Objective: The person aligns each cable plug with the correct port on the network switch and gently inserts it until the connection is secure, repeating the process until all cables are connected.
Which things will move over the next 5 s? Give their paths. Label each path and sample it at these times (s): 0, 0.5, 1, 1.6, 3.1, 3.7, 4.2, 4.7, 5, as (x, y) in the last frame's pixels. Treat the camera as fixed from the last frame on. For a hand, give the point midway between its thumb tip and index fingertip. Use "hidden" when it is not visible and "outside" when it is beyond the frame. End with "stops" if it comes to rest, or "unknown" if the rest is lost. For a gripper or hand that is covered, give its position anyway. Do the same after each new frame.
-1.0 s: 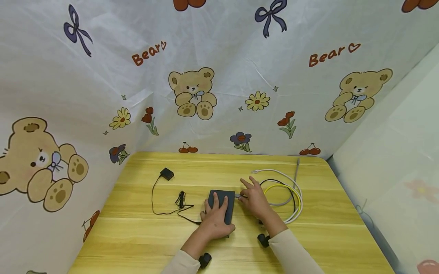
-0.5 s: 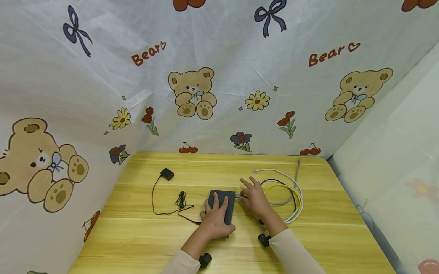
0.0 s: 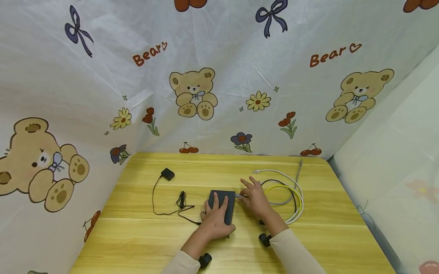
right hand: (242, 199) (242, 199) (241, 198) (243, 199) (257, 203) (263, 209) (266, 216) (265, 219) (270, 220)

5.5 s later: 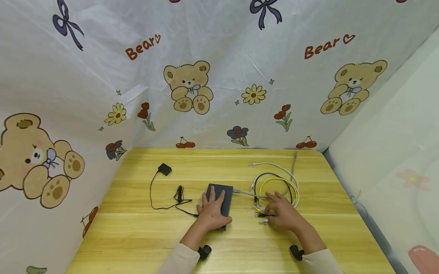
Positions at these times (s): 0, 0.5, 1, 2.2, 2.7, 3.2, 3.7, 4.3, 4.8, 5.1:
right hand: (271, 219) (269, 223) (266, 213) (260, 199) (257, 199) (254, 199) (249, 200) (246, 199) stops

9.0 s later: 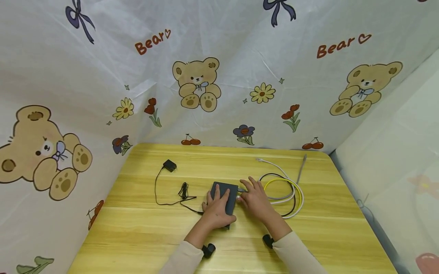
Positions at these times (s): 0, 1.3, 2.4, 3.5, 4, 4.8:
right hand: (243, 201) (242, 200) (246, 201) (261, 208) (266, 213) (267, 217)

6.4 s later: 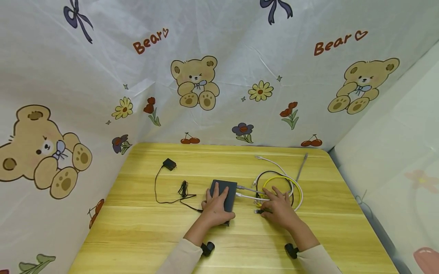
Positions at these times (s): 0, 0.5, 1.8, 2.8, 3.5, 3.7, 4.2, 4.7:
black network cable: (292, 187) (292, 187) (288, 187) (283, 188) stops
right hand: (264, 215) (265, 214) (258, 207) (250, 207) (246, 207) stops

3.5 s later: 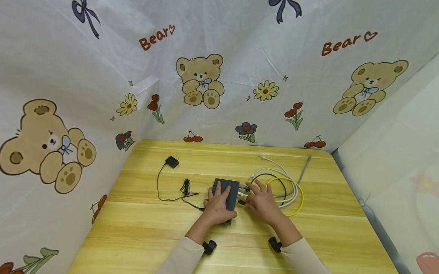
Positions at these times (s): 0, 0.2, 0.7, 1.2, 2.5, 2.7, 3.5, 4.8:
right hand: (249, 207) (249, 207) (249, 206) (248, 206) (246, 205) (246, 204) (257, 210) (270, 212)

